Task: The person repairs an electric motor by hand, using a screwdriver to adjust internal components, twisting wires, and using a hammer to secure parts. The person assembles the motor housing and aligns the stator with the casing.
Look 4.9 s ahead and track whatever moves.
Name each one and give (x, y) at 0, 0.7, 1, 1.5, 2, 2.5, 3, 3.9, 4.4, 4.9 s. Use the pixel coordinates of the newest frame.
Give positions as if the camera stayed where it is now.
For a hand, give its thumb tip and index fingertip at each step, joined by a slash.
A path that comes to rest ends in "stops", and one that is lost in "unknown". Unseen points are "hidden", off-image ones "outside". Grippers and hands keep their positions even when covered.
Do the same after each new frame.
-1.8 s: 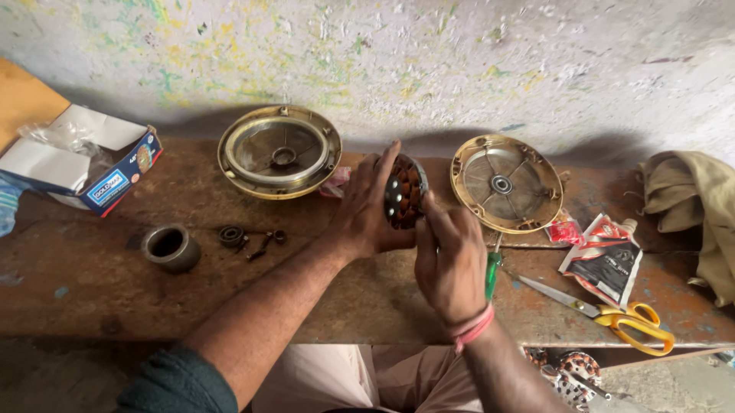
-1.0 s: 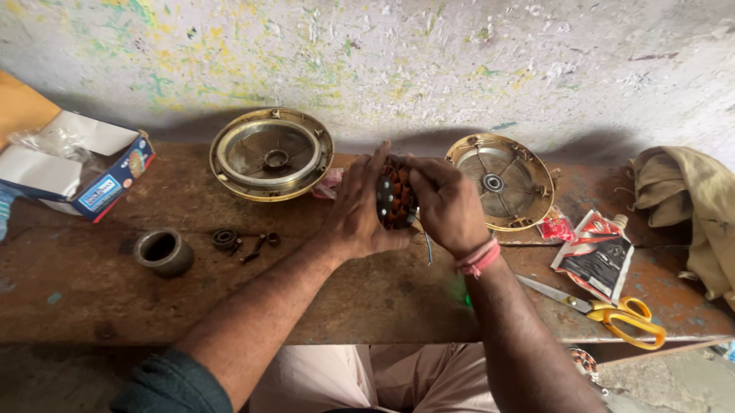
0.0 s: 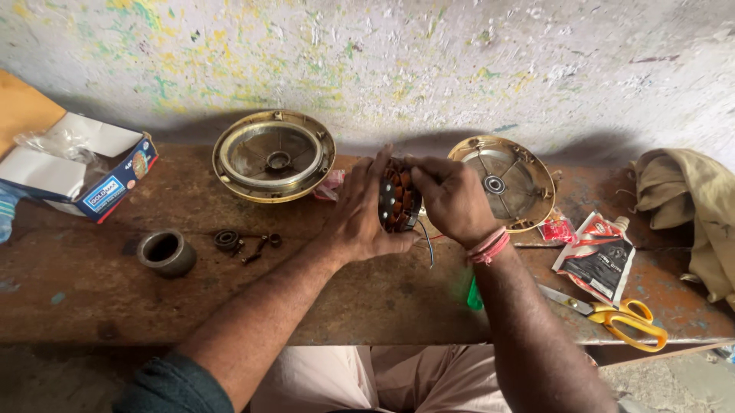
right hand: (415, 170)/(409, 159) (420, 209)/(418, 185) (418, 170)/(412, 159) (418, 176)/(411, 162) (419, 185)/(413, 169) (419, 190)/(413, 170) (422, 190)/(416, 171) (419, 226)/(419, 201) (416, 230)/(415, 210) (528, 178)/(527, 160)

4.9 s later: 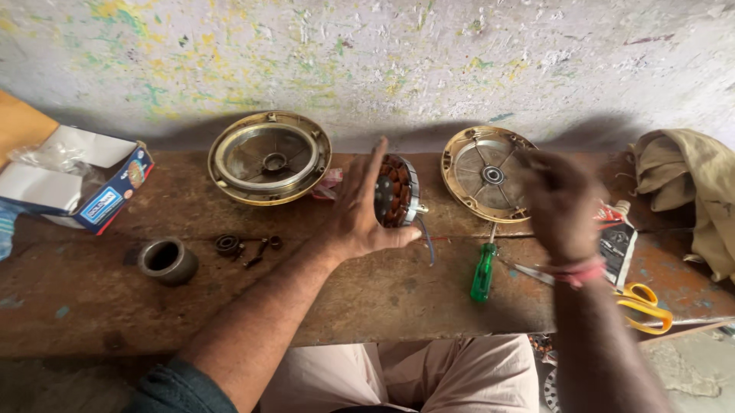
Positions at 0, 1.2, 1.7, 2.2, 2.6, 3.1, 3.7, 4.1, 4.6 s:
copper-wound motor stator with shaft: (397, 192) (380, 184) (377, 181) (384, 185) (381, 185) (387, 185) (389, 196) (385, 208) (400, 210)
small piece of green sandpaper: (533, 168) (608, 212) stops
left hand: (413, 236)/(380, 143) (392, 221)/(360, 134) (389, 218)/(365, 134) (393, 218)/(370, 137) (391, 215)/(372, 136) (396, 218)/(376, 137) (407, 245)/(382, 149) (396, 255)/(361, 162) (414, 263)/(374, 178)
right hand: (527, 172)/(525, 154) (419, 182)/(394, 160) (407, 217)/(380, 195) (429, 180)/(399, 152) (429, 199)/(390, 178) (431, 183)/(401, 159) (411, 221)/(416, 217) (407, 190)/(409, 177) (422, 194)/(414, 177)

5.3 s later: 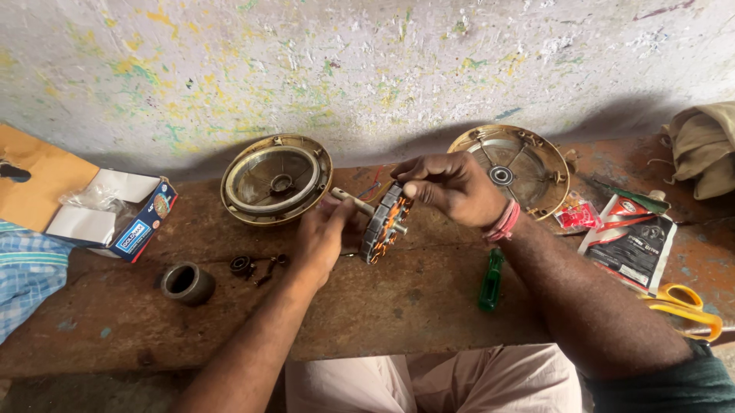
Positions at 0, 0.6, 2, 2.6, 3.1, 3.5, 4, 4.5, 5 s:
copper-wound motor stator with shaft: (387, 221) (394, 208) (393, 216) (390, 215) (389, 218) (387, 219) (378, 218) stops
left hand: (348, 203)/(353, 212) (356, 180)/(370, 185) (366, 187)/(373, 200) (365, 188)/(374, 198) (366, 189)/(375, 198) (369, 185)/(370, 200) (362, 187)/(360, 197) (362, 187)/(358, 196) (362, 192)/(353, 197)
right hand: (408, 192)/(403, 189) (416, 171)/(416, 171) (399, 225)/(381, 194) (396, 225)/(379, 197) (399, 225)/(384, 199) (417, 238)/(389, 188) (409, 241)/(381, 188) (408, 241)/(380, 188) (398, 239)/(368, 185)

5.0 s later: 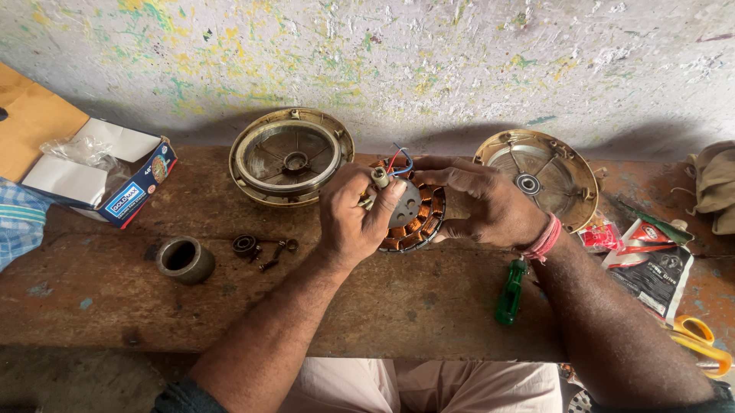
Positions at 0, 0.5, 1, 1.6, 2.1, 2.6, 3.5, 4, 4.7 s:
small piece of green sandpaper: (661, 227) (661, 227) (661, 227) (661, 227) (661, 227) (661, 227) (645, 207) (495, 207) (473, 193)
left hand: (401, 183)/(387, 187) (402, 184)/(387, 190) (406, 189)/(392, 194) (373, 171)/(375, 190) (374, 169)/(377, 184) (423, 199)/(417, 154) (409, 175)/(405, 152) (406, 188)/(401, 155) (415, 196)/(417, 158)
right hand: (431, 240)/(410, 176) (435, 239)/(416, 179) (433, 241)/(420, 183) (450, 203)/(431, 160) (438, 180)/(431, 172) (440, 164)/(434, 171) (674, 203)/(665, 201) (514, 221)/(505, 209) (480, 215)/(483, 198)

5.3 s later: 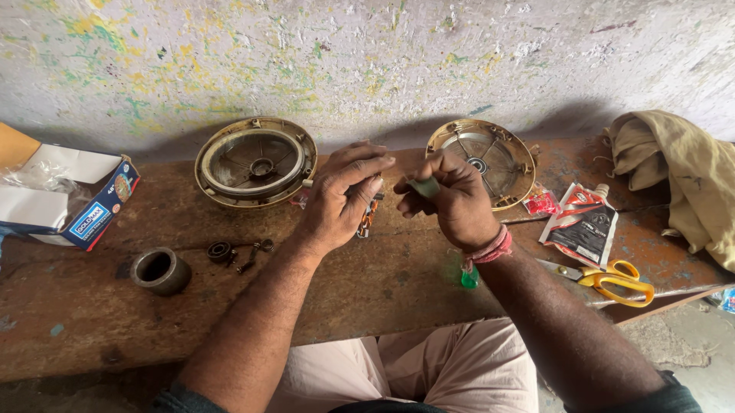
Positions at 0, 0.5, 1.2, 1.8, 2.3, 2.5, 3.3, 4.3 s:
small piece of green sandpaper: (424, 188) (425, 198) hidden hidden hidden (387, 215) hidden (411, 209)
right hand: (421, 182)/(421, 179) (425, 180)/(417, 187) (389, 209)/(385, 199) (393, 214)/(386, 208) (388, 207)/(387, 204) (380, 197)/(376, 192) (390, 211)/(384, 201) (405, 195)/(403, 197)

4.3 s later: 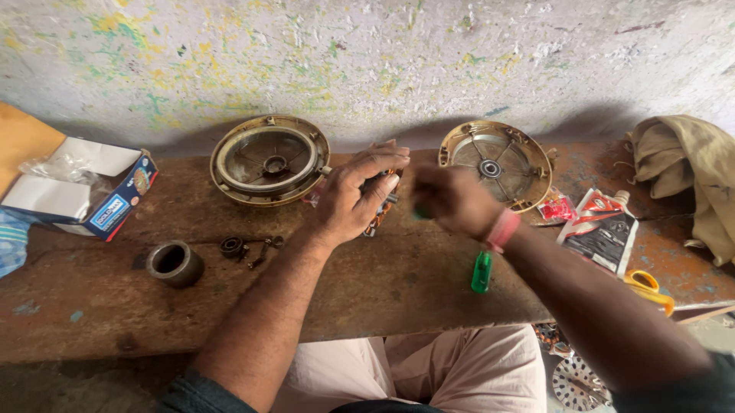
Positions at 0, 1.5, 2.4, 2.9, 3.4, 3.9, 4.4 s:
copper-wound motor stator with shaft: (382, 198) (368, 192) (382, 195) (385, 195) (386, 195) (399, 196) (396, 206)
small piece of green sandpaper: (423, 211) (619, 206) stops
left hand: (396, 179)/(405, 163) (400, 182)/(407, 164) (395, 179)/(404, 163) (401, 182)/(410, 165) (369, 176)/(371, 139) (367, 198)/(362, 172) (386, 170)/(377, 171)
right hand: (417, 196)/(415, 199) (454, 155)/(449, 173) (396, 197)/(397, 196) (400, 186)/(397, 197) (394, 195)/(397, 214) (411, 201)/(415, 219) (432, 209)/(419, 213)

